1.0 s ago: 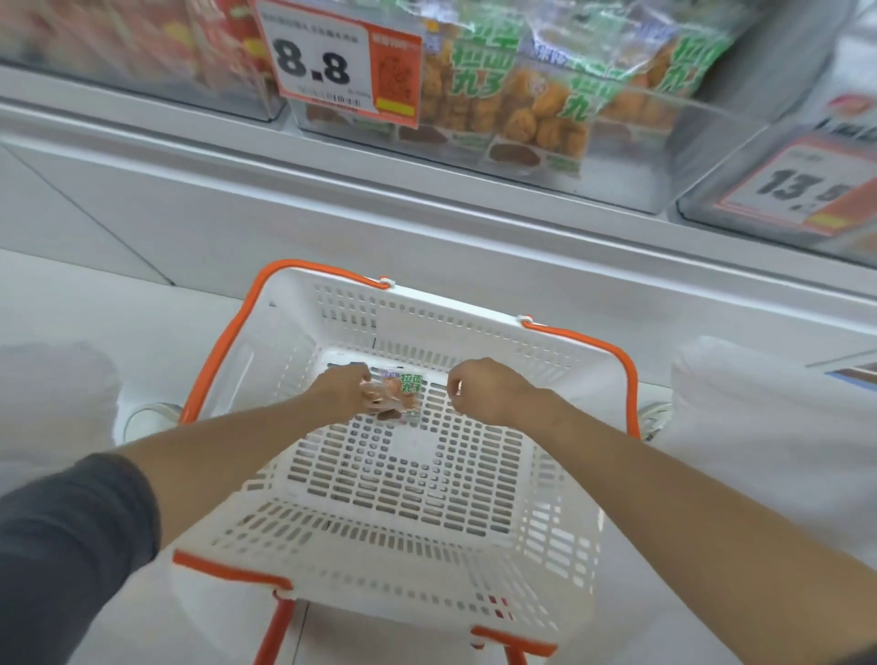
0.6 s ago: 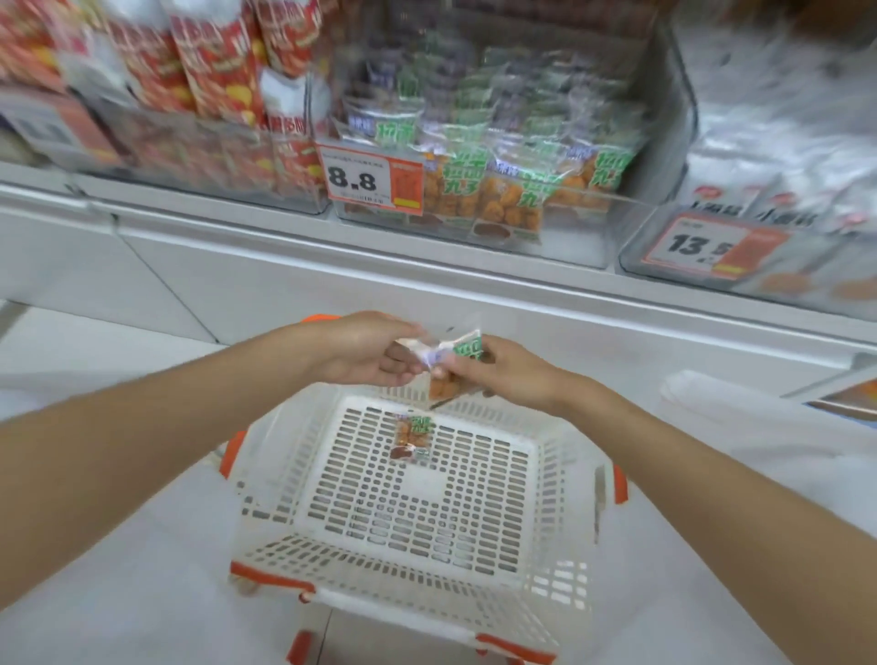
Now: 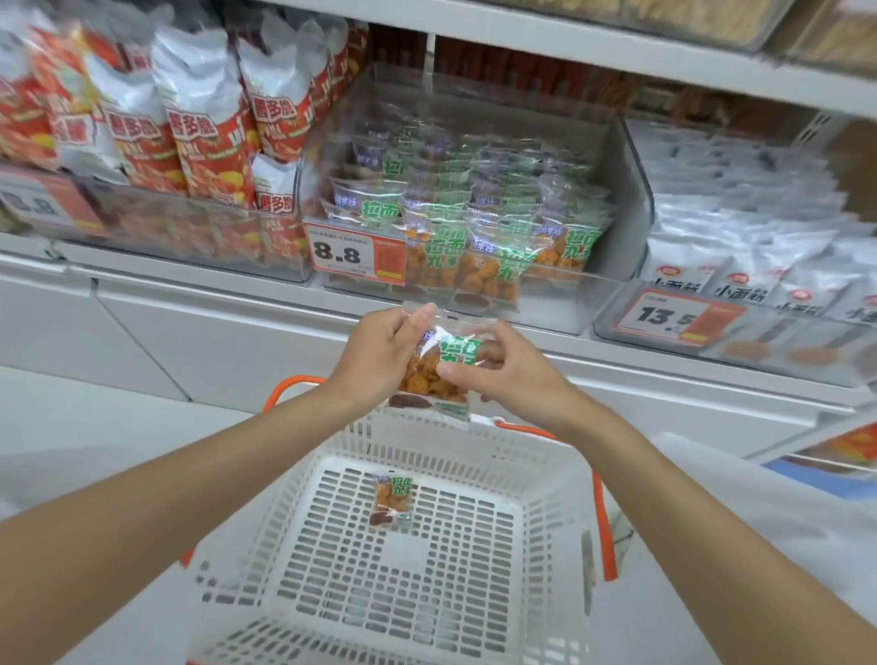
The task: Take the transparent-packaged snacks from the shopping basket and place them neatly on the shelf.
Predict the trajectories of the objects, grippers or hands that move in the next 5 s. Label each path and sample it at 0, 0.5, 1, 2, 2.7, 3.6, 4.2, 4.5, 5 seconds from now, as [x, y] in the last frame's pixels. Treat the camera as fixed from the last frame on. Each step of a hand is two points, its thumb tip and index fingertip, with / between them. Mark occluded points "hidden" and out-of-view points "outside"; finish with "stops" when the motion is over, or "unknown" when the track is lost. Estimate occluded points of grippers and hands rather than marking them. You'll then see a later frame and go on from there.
clear snack packet with green label: [438, 367] [609, 168] [554, 274] [562, 269] [562, 269] [562, 269] [562, 269] [562, 269] hidden
clear snack packet with green label: [392, 502] [392, 502] [392, 502] [392, 502] [381, 504] [442, 425] [485, 409] [505, 366] [592, 233]
left hand: [432, 306]/[403, 350] [633, 98]/[583, 157] [565, 236]/[559, 228] [436, 347]/[430, 343] [342, 496]/[348, 492] [444, 418]/[445, 435] [477, 405]/[482, 411] [496, 380]/[507, 365] [594, 221]/[580, 221]
right hand: [435, 368]/[452, 340] [624, 181]/[640, 134] [581, 252]/[593, 241] [478, 353]/[469, 346] [397, 531]/[370, 486] [448, 438]/[461, 365] [483, 338]/[501, 392] [519, 369]/[518, 344] [605, 230]/[597, 204]

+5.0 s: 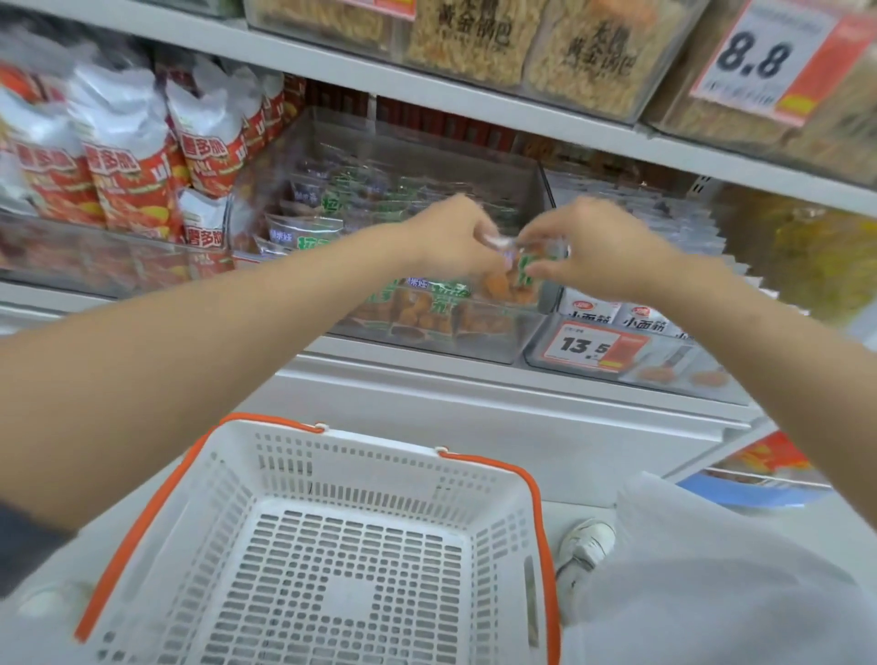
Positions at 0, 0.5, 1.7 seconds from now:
clear snack packet with green label: [513, 271] [495, 316] hidden
left hand: [514, 261]/[503, 260] [489, 291]/[489, 291] [414, 285]/[420, 237]
right hand: [525, 268]/[518, 245] [510, 303]/[533, 300] [459, 321]/[475, 256]

